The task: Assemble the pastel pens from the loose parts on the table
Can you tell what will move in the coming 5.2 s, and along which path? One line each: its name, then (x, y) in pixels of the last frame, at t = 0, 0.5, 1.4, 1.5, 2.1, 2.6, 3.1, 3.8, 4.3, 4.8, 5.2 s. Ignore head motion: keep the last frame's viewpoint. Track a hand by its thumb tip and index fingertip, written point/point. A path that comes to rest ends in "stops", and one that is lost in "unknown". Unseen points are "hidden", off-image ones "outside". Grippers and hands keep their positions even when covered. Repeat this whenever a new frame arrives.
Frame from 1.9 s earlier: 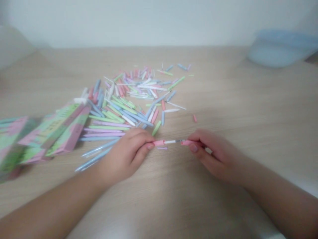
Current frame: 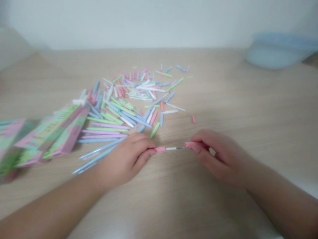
pink pen body with refill: (160, 149) (161, 149) (162, 151) (162, 151) (161, 155) (160, 158) (161, 157) (161, 155) (161, 156) (161, 156) (158, 140)
pink pen barrel: (194, 145) (196, 146) (192, 150) (189, 151) (176, 156) (177, 158) (179, 159) (182, 156) (181, 157) (182, 158) (177, 148)
left hand: (153, 151)/(156, 151) (154, 152)/(157, 151) (156, 153)/(156, 154) (156, 153)/(156, 155) (159, 157)/(160, 157) (159, 160)/(158, 159) (159, 160)/(159, 156) (158, 158)/(158, 155) (157, 158)/(158, 155) (158, 159)/(159, 156) (144, 134)/(155, 134)
right hand: (192, 148)/(194, 153) (193, 151)/(198, 154) (189, 156)/(195, 159) (187, 157)/(192, 161) (178, 159)/(176, 162) (177, 160)/(176, 166) (178, 161)/(183, 166) (182, 162)/(181, 155) (183, 162)/(183, 162) (182, 166)/(171, 155) (181, 155)/(179, 156)

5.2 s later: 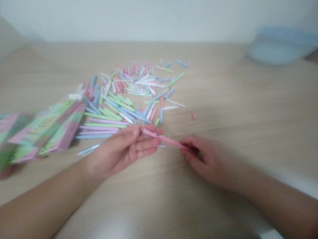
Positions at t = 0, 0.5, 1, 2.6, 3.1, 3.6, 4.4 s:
pink pen body with refill: (158, 136) (155, 147) (155, 145) (202, 154) (199, 153) (184, 158) (177, 157)
pink pen barrel: (178, 145) (175, 154) (175, 155) (230, 152) (207, 140) (192, 140) (186, 140)
left hand: (144, 130)/(155, 130) (142, 132)/(155, 141) (143, 133)/(156, 140) (163, 168)/(169, 157) (163, 168)/(169, 160) (167, 185)/(179, 173) (165, 180)/(177, 176)
right hand: (182, 152)/(179, 152) (178, 160)/(177, 163) (178, 161)/(179, 165) (204, 153)/(200, 149) (199, 146)/(198, 141) (191, 128)/(196, 124) (185, 132)/(190, 131)

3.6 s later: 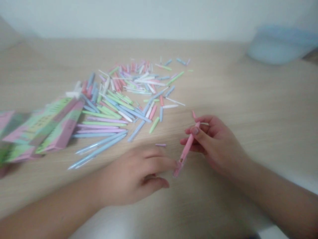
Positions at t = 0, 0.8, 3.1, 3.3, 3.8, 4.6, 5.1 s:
pink pen body with refill: (183, 157) (176, 156) (78, 140) (82, 139) stops
pink pen barrel: (191, 138) (185, 139) hidden (96, 133) stops
left hand: (166, 183)/(179, 171) (165, 178)/(177, 174) (167, 178)/(170, 169) (168, 178)/(162, 174) stops
right hand: (191, 126)/(196, 122) (185, 131)/(189, 129) (100, 138)/(96, 140) (108, 115)/(103, 113) (140, 92)/(139, 94) (142, 96)/(139, 95) (138, 96)/(140, 99)

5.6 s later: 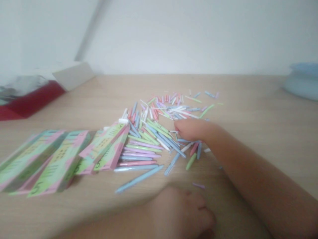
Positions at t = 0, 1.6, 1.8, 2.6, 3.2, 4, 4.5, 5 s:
pile of pastel pen parts: (161, 129) (161, 129) (161, 129) (167, 132) (163, 125) (163, 124) (165, 121) (162, 124)
left hand: (209, 235)/(201, 227) (210, 234)/(206, 228) (212, 235)/(205, 227) (202, 187)/(195, 153) (186, 150)/(180, 133) (187, 151)/(188, 134) (189, 153)/(191, 140) (188, 150)/(187, 136)
right hand: (179, 135)/(180, 134) (181, 131)/(176, 127) (199, 151)/(189, 136) (217, 186)/(213, 145) (192, 126)/(187, 123) (199, 111)/(198, 100) unknown

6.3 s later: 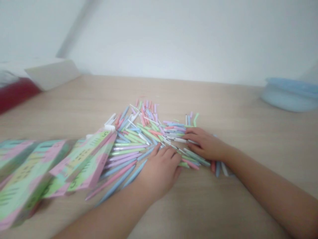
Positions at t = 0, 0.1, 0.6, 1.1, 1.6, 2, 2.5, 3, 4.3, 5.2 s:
left hand: (181, 167)/(180, 163) (180, 167)/(181, 163) (180, 168)/(186, 159) (179, 169)/(184, 161) (179, 168)/(185, 159) (180, 167)/(185, 160) (180, 167)/(184, 160) (182, 168)/(183, 161) (162, 175)/(166, 172) (168, 202)/(187, 192)
right hand: (188, 146)/(180, 140) (188, 148)/(179, 139) (180, 146)/(172, 142) (183, 118)/(179, 117) (177, 121)/(176, 119) (176, 120)/(179, 119) (177, 114)/(179, 116) (176, 141)/(179, 143) outside (192, 207)/(180, 191)

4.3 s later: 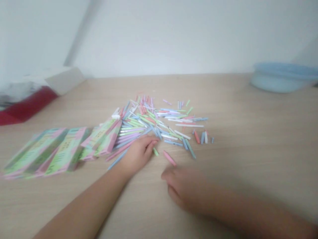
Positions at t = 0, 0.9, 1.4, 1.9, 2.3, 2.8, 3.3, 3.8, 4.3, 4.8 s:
small green pen part: hidden (179, 156) (177, 161) (173, 162) (170, 167) (173, 155) (173, 155) (173, 155) (173, 155) (174, 161)
left hand: (155, 141)/(159, 141) (160, 157)/(172, 151) (159, 156)/(171, 150) (160, 157)/(171, 150) (163, 154)/(165, 151) (167, 156)/(164, 157) (168, 153)/(162, 155) (168, 154)/(162, 155) (168, 154)/(163, 156) (175, 166)/(176, 164)
right hand: (171, 186)/(167, 189) (176, 159)/(168, 152) (173, 164)/(168, 163) (174, 164)/(168, 164) (173, 165)/(171, 167) (175, 157)/(179, 150) (177, 156)/(185, 153) (177, 155)/(187, 154) (177, 156)/(186, 155) (175, 163)/(176, 162)

